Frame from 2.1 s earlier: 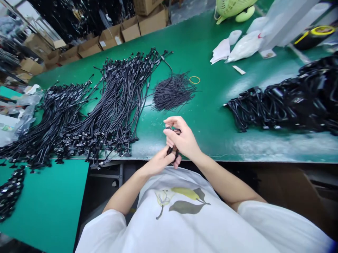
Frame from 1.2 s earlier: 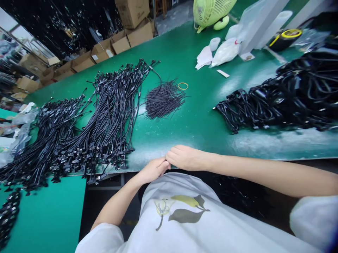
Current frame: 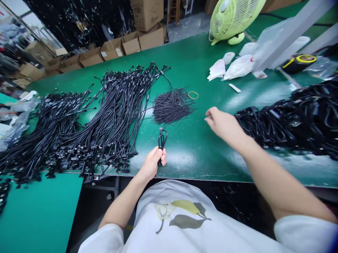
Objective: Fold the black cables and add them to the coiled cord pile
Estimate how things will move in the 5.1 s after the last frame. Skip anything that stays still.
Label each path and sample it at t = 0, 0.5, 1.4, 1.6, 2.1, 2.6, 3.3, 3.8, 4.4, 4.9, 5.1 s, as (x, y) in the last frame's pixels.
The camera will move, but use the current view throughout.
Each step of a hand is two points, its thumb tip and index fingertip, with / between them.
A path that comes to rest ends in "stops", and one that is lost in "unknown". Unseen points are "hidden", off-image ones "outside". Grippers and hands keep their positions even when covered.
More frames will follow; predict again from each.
black cable: (161, 145) (169, 145) (173, 159) (169, 152) (168, 151) (162, 159) (165, 159) (166, 156) (167, 157) (165, 161) (166, 167)
black twist tie: (204, 118) (165, 150) hidden hidden (167, 154) (162, 158) (165, 157) (167, 157) (167, 158) (165, 162) (165, 162)
left hand: (164, 148)/(165, 152) (165, 152)/(169, 145) (176, 165)/(173, 164) (170, 156)/(175, 150) (161, 153)/(174, 164) (160, 153)/(174, 157) (176, 165)/(173, 161) (171, 160)/(176, 162) (166, 160)/(172, 161) (165, 162)/(168, 168) (165, 162)/(168, 166)
right hand: (200, 119)/(200, 120) (169, 156)/(168, 155) (173, 162)/(177, 164) (169, 154)/(171, 156) (169, 152)/(171, 159) (166, 158)/(169, 165) (166, 152)/(164, 153) (170, 143)/(163, 139) (173, 145)/(166, 138) (173, 151)/(164, 141) (167, 166)/(168, 159)

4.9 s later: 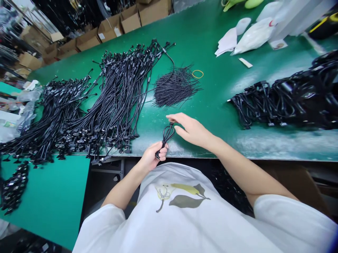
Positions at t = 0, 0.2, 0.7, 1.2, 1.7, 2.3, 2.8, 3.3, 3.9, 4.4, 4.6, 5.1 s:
black cable: (165, 140) (166, 145) (167, 140) (170, 138) (183, 142) hidden hidden hidden hidden hidden hidden hidden
black cable: hidden hidden hidden hidden hidden (138, 108) (148, 116) (89, 95) (159, 125) (164, 127) (139, 121) (155, 128)
left hand: (165, 141)/(168, 147) (165, 140)/(168, 145) (160, 138)/(164, 134) (166, 133)/(170, 130) (175, 132)/(177, 128) (133, 123)/(130, 117) (139, 141)/(145, 127) (49, 184)/(63, 184) (138, 140)/(148, 141) (132, 153)/(138, 156) (110, 135)/(119, 137) (144, 129)/(151, 133)
right hand: (173, 130)/(164, 121) (167, 144)/(169, 139) (170, 140)/(170, 133) (172, 141)/(169, 132) (173, 142)/(175, 134) unknown

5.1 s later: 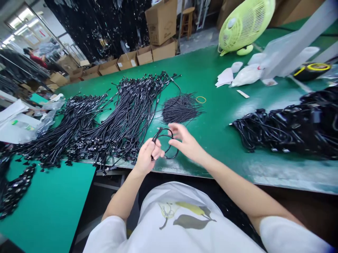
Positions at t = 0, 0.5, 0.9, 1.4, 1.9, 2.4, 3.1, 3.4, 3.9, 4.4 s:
black cable: (164, 142) (170, 145) (176, 153) (179, 158) (172, 149) (159, 142) (181, 154) (174, 152) (175, 156) (165, 140)
left hand: (155, 141)/(160, 146) (158, 139)/(160, 152) (177, 158)/(177, 157) (181, 155)/(183, 164) (172, 145)/(174, 152) (157, 138)/(161, 141) (182, 150)/(185, 158) (178, 151)/(178, 157) (175, 157)/(177, 159) (163, 143)/(165, 149)
right hand: (168, 138)/(169, 135) (175, 132)/(177, 144) (169, 139)/(170, 141) (170, 134)/(170, 138) (173, 135)/(171, 132) (164, 150)/(165, 148) (180, 125)/(175, 133) (180, 146)/(174, 140) (177, 158)/(180, 159) (201, 111)/(201, 114)

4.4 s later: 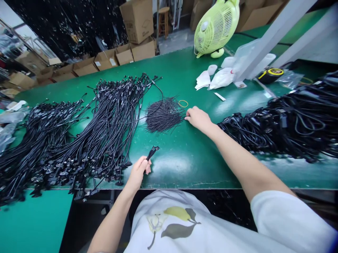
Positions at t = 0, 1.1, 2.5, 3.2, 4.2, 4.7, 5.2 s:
black cable: (151, 155) (154, 169) (159, 162) (164, 165) (260, 129) hidden hidden
black cable: hidden hidden hidden hidden (130, 138) (136, 140) (116, 117)
black twist tie: (183, 119) (152, 167) (160, 166) (165, 168) hidden hidden hidden
left hand: (148, 159)/(151, 165) (158, 166)/(157, 154) (161, 171)/(172, 184) (166, 169)/(170, 164) (122, 148)/(122, 145) (125, 166)/(130, 153) (77, 193)/(80, 195)
right hand: (183, 118)/(184, 120) (160, 173)/(159, 170) (162, 162)/(167, 169) (165, 172)/(166, 177) (240, 134)/(246, 129) (139, 127)/(131, 123) (153, 49)/(146, 54)

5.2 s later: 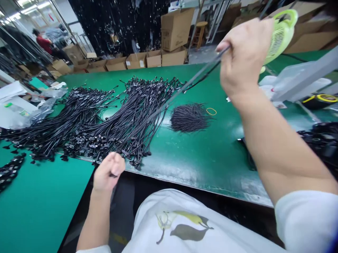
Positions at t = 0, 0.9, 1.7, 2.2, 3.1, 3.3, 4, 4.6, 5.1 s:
black cable: (169, 100) (175, 137) (184, 155) (187, 162) (200, 176) (198, 169) (173, 147) (179, 158) (183, 163)
left hand: (117, 158)/(118, 161) (140, 140)/(148, 143) (178, 154)/(180, 164) (188, 169)/(190, 168) (203, 176)/(203, 183) (203, 172)/(201, 177) (181, 153)/(177, 149) (188, 163)/(184, 157) (187, 161)/(188, 166)
right hand: (220, 48)/(208, 52) (226, 144)/(219, 140) (196, 139)/(194, 151) (199, 151)/(185, 151) (192, 145)/(187, 150) (190, 142)/(184, 144) (179, 168)/(172, 165) (186, 149)/(179, 141) (189, 152)/(182, 150)

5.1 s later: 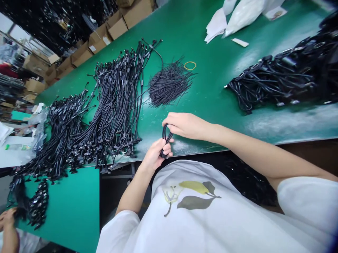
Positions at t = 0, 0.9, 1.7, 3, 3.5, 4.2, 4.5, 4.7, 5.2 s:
black cable: (166, 140) (172, 155) (168, 138) (165, 128) (170, 138) (169, 141) (156, 130) (164, 134) (162, 142)
black twist tie: hidden hidden hidden (161, 132) (164, 139) (158, 135) (155, 132) (164, 133) hidden
left hand: (167, 138)/(173, 141) (175, 148)/(181, 156) (166, 137)/(167, 144) (163, 132)/(167, 127) (169, 140)/(171, 130) (171, 145)/(175, 137) (153, 129)/(160, 125) (162, 143)/(172, 141) (168, 154)/(177, 160)
right hand: (169, 127)/(162, 127) (177, 149)/(182, 148) (170, 126)/(173, 124) (171, 134)/(171, 137) (170, 145)/(170, 143) (171, 139)/(175, 142) (158, 131)/(164, 137) (162, 131)/(170, 138) (165, 140)/(172, 146)

